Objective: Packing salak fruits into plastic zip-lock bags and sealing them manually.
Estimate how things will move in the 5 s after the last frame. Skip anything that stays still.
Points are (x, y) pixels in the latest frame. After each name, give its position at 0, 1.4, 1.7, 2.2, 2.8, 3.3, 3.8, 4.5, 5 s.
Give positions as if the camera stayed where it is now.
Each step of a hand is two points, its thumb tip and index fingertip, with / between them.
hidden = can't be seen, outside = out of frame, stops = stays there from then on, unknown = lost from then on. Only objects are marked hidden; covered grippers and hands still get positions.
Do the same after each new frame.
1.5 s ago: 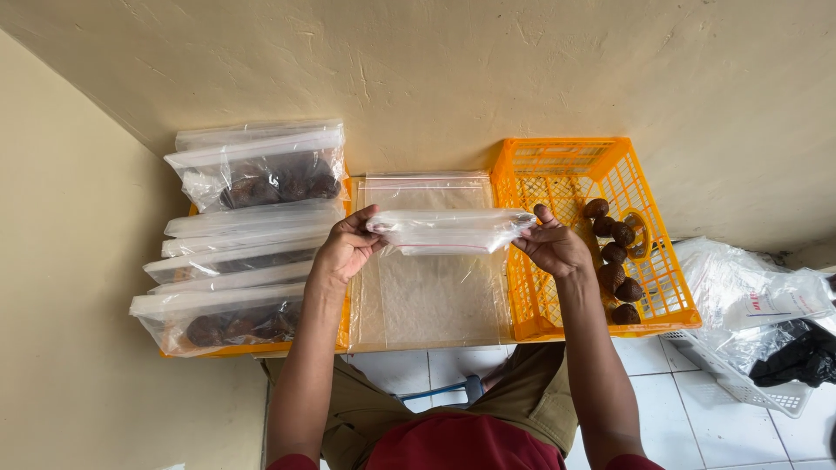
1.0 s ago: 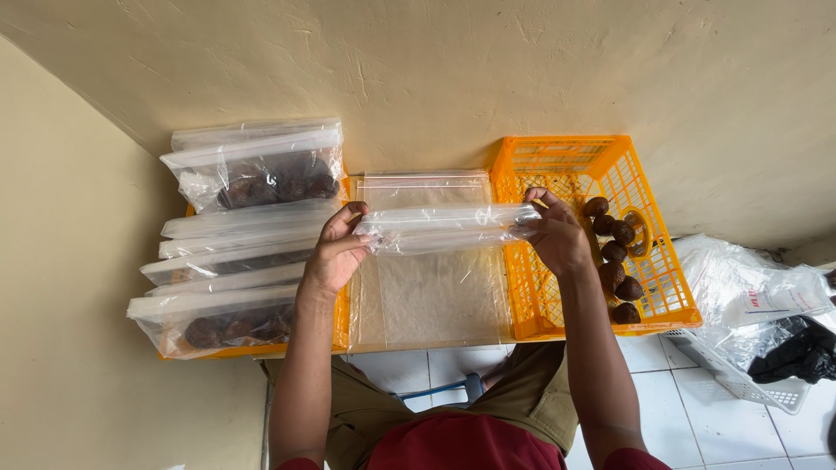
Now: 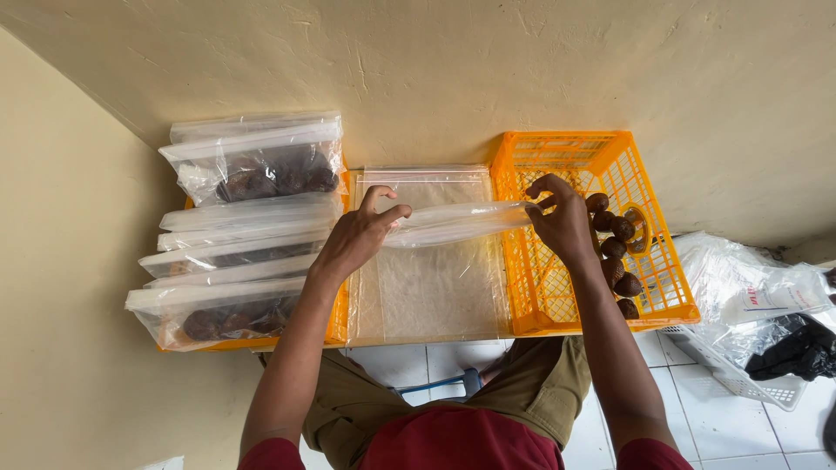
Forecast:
clear zip-lock bag: (455, 223) (436, 240) stops
brown salak fruit: (623, 228) (623, 228) (623, 228) (616, 223) (609, 217) (466, 209) (428, 218) (416, 234) (410, 237)
left hand: (389, 224)/(408, 216) (391, 247)/(397, 233) (407, 234)/(404, 226) (410, 194)/(416, 193) (414, 197)/(416, 196) (432, 234)/(430, 204) (427, 250)/(424, 209) (391, 227)/(400, 201) (384, 246)/(400, 230)
right hand: (533, 208)/(530, 193) (481, 244)/(480, 232) (472, 233)/(471, 223) (603, 224)/(617, 204) (604, 226)/(614, 207) (469, 218)/(470, 197) (433, 235)/(429, 206) (435, 243)/(418, 237) (422, 249)/(408, 232)

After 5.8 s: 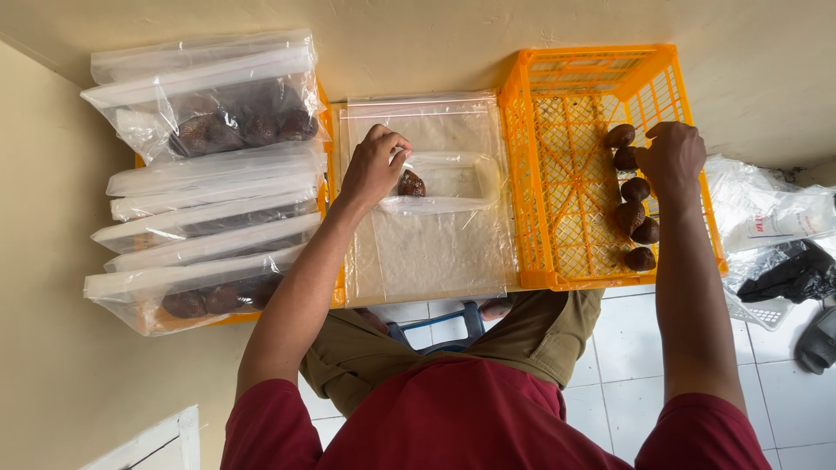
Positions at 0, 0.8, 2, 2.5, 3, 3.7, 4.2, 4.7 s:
brown salak fruit: (626, 159) (571, 127) (437, 183) stops
brown salak fruit: (619, 136) (619, 136) (619, 136) (619, 136) (612, 143) (443, 160) (461, 168) (458, 181)
left hand: (407, 152)/(407, 153) (426, 158)/(430, 138) (413, 171)/(414, 140) (415, 162)/(414, 142) (411, 160)/(416, 141) (444, 178)/(438, 139) (432, 182)/(429, 148) (426, 170)/(423, 143)
right hand: (641, 153)/(649, 134) (558, 137)/(586, 108) (445, 198)/(434, 173) (618, 122)/(612, 100) (621, 152)/(614, 131) (446, 170)/(451, 142) (458, 185)/(462, 159) (464, 201)/(463, 178)

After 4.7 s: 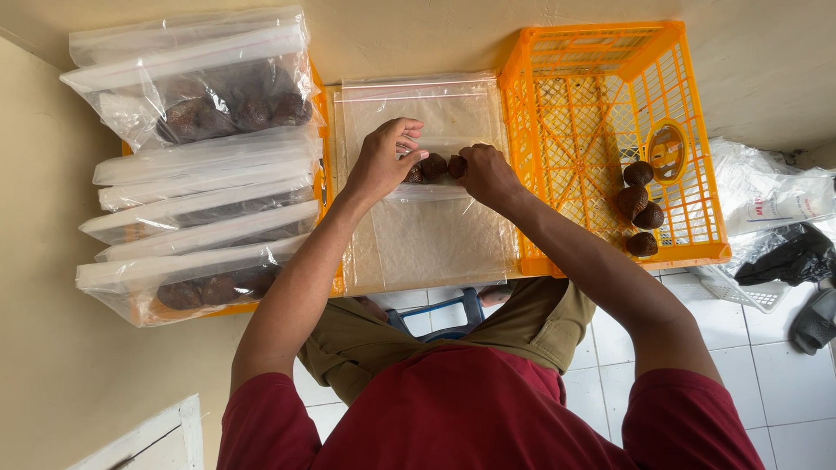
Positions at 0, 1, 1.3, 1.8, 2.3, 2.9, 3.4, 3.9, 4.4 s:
brown salak fruit: (411, 172) (411, 172) (411, 172) (411, 172) (411, 172) (411, 172) (411, 172) (394, 171) (402, 173)
brown salak fruit: (637, 174) (631, 176) (561, 128) (450, 159) (479, 165) (478, 173) (478, 173) (474, 169) (495, 162)
left hand: (425, 155)/(421, 126) (419, 146)/(418, 127) (436, 156)/(437, 131) (443, 173)/(448, 144) (415, 156)/(415, 140) (401, 150)/(387, 160) (377, 176)/(371, 168) (360, 173)/(357, 150) (353, 168)/(360, 153)
right hand: (463, 187)/(463, 163) (629, 179)/(638, 167) (547, 136)/(557, 109) (451, 177)/(440, 142) (487, 186)/(483, 159) (490, 170)/(481, 157) (497, 174)/(499, 168) (506, 171)/(501, 154) (543, 139)/(535, 130)

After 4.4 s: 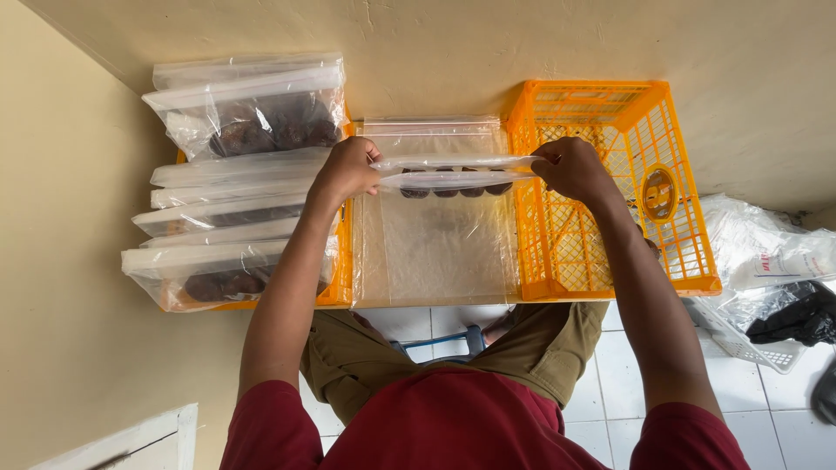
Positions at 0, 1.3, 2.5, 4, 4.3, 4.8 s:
brown salak fruit: (414, 187) (406, 179) (411, 207) (406, 194) (406, 196) (403, 201)
brown salak fruit: (444, 185) (440, 182) (444, 207) (438, 196) (436, 198) (430, 199)
brown salak fruit: (472, 185) (469, 182) (474, 205) (467, 194) (464, 196) (454, 196)
brown salak fruit: (498, 184) (498, 182) (502, 201) (496, 191) (492, 192) (479, 193)
left hand: (371, 181)/(379, 171) (384, 151)/(375, 156) (358, 164)/(378, 166) (340, 122)/(372, 134) (364, 137)/(371, 132) (364, 151)/(377, 139)
right hand: (540, 165)/(533, 158) (533, 155)/(531, 147) (586, 149)/(550, 153) (598, 126)/(552, 126) (563, 142)/(547, 127) (553, 154)/(550, 142)

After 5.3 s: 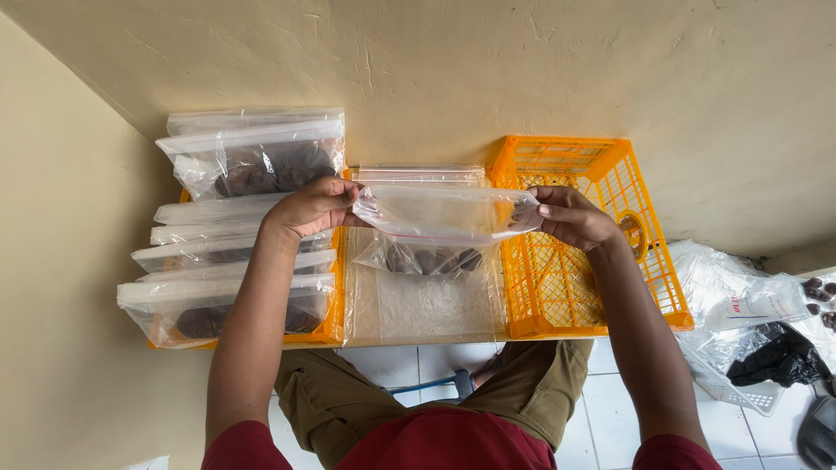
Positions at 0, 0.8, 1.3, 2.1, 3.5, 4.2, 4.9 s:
clear zip-lock bag: (440, 230) (443, 224) (447, 214) (444, 221) (450, 221) (450, 212) (453, 218)
left hand: (362, 193)/(376, 200) (362, 196)/(373, 192) (350, 175)/(370, 177) (360, 191)/(377, 188) (360, 183)/(375, 181) (357, 170)/(370, 163) (349, 179)/(363, 162)
right hand: (541, 209)/(523, 204) (536, 196)/(533, 187) (571, 188)/(541, 186) (555, 195)/(541, 185) (573, 193)/(563, 173) (577, 193)/(553, 182) (587, 184)/(578, 175)

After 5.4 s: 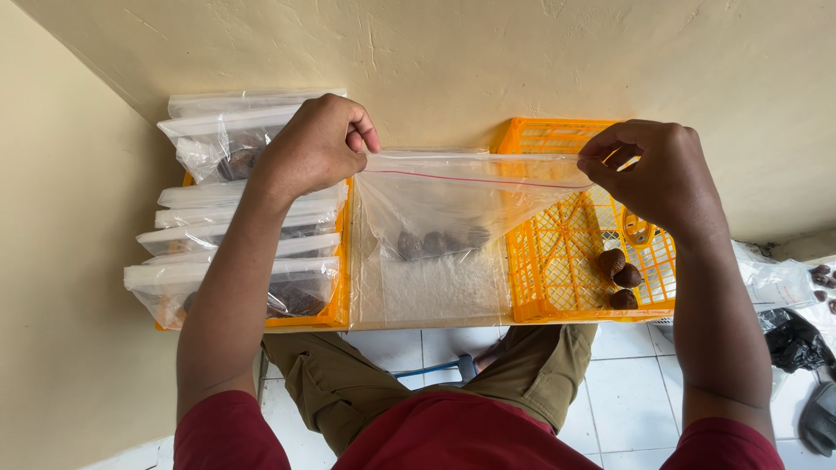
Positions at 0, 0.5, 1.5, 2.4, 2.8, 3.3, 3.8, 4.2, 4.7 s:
clear zip-lock bag: (457, 202) (453, 187) (439, 247) (436, 254) stops
brown salak fruit: (409, 245) (409, 243) (413, 185) (407, 193) stops
brown salak fruit: (434, 243) (434, 242) (436, 184) stops
brown salak fruit: (455, 240) (456, 240) (459, 184) stops
brown salak fruit: (478, 236) (478, 236) (481, 183) stops
left hand: (344, 155)/(372, 158) (361, 129)/(370, 131) (361, 333)/(385, 329) (429, 234)/(421, 211) (434, 232)/(434, 211) (431, 250)/(431, 226) (431, 275)/(434, 250) (428, 294)/(433, 274) (423, 278)/(433, 272)
right hand: (588, 162)/(586, 162) (581, 122)/(581, 120) (527, 320)/(506, 313) (444, 229)/(451, 207) (438, 234)/(441, 211) (434, 255)/(434, 231) (438, 278)/(433, 251) (436, 309)/(433, 290) (443, 334)/(432, 327)

